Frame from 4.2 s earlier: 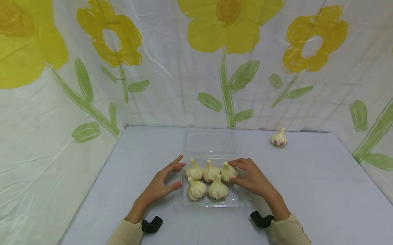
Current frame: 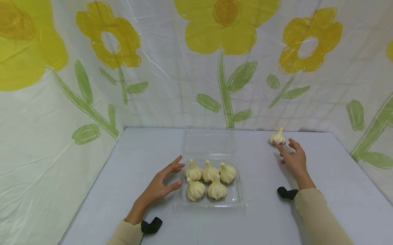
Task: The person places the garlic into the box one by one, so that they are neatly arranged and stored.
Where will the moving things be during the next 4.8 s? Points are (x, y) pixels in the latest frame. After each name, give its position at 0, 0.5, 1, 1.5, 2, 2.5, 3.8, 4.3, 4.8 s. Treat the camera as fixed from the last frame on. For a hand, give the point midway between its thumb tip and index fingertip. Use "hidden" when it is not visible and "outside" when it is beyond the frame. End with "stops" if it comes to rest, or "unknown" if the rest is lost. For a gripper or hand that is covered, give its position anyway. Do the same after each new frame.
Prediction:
white garlic bulb: (278, 139) (277, 138) (277, 138) (271, 142) (265, 146) (260, 151) (234, 178) (233, 186) (231, 190)
right hand: (283, 142) (279, 138) (275, 138) (270, 142) (265, 147) (261, 152) (236, 178) (233, 185) (231, 189)

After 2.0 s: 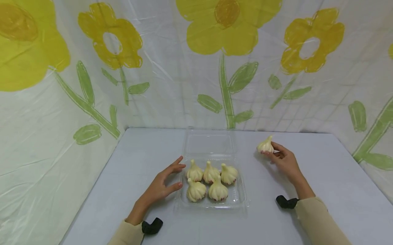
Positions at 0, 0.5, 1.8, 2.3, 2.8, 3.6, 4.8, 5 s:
white garlic bulb: (266, 147) (261, 152) (235, 179) (234, 187) (232, 191) stops
right hand: (266, 148) (262, 153) (237, 179) (235, 186) (232, 190) (230, 192) (230, 137) (232, 135)

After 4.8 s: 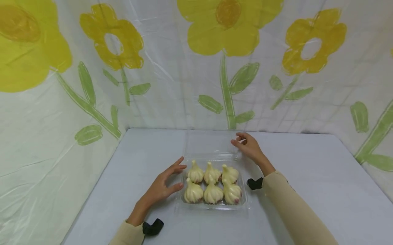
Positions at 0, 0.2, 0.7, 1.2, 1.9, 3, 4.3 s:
clear plastic clamshell box: (213, 180) (213, 179) (213, 177) (213, 178) (214, 180) (213, 179) (213, 161)
right hand: (231, 138) (233, 136) (236, 136) (242, 149) (245, 168) (242, 183) (239, 172)

